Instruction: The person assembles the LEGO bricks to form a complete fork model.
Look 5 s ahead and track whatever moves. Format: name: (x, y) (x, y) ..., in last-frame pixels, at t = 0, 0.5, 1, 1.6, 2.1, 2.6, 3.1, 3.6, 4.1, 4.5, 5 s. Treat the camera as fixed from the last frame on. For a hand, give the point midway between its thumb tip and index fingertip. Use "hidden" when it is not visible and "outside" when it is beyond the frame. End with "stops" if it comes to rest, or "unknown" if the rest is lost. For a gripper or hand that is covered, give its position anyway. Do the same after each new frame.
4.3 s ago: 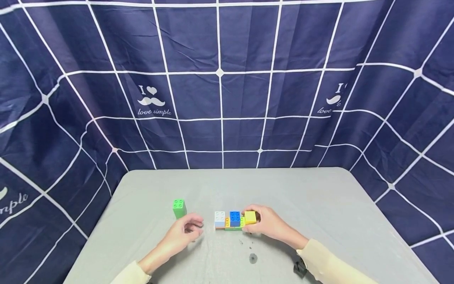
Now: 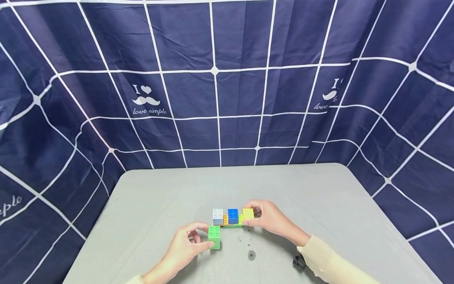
tall green LEGO brick stack: (214, 237) (229, 238) (236, 237) stops
left hand: (219, 239) (235, 239) (241, 240) (242, 241) (234, 243) (219, 230) (227, 223) (230, 226) (231, 222) (232, 217) (233, 217)

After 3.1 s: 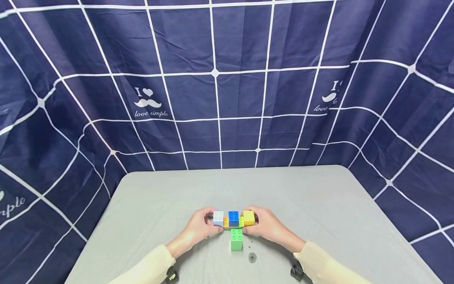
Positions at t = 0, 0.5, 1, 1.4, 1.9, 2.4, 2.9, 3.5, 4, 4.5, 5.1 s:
LEGO fork head with white, blue and yellow prongs: (233, 221) (233, 222) (234, 218) (235, 213) (237, 214) (237, 219) (237, 222) (238, 226) (238, 227) stops
left hand: (227, 225) (231, 227) (232, 224) (233, 219) (234, 219) (234, 224) (234, 227) (240, 234) (240, 237) stops
right hand: (250, 227) (249, 228) (249, 225) (249, 217) (250, 219) (250, 224) (250, 228) (251, 231) (251, 233) stops

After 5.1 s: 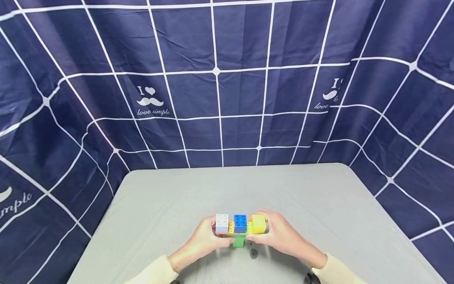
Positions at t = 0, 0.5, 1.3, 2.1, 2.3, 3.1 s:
LEGO fork head with white, blue and yellow prongs: (240, 226) (240, 227) (239, 226) (239, 226) (239, 224) (240, 216)
left hand: (241, 235) (241, 236) (229, 232) (226, 229) (226, 227) (229, 216)
right hand: (254, 233) (254, 234) (258, 225) (264, 227) (265, 226) (263, 215)

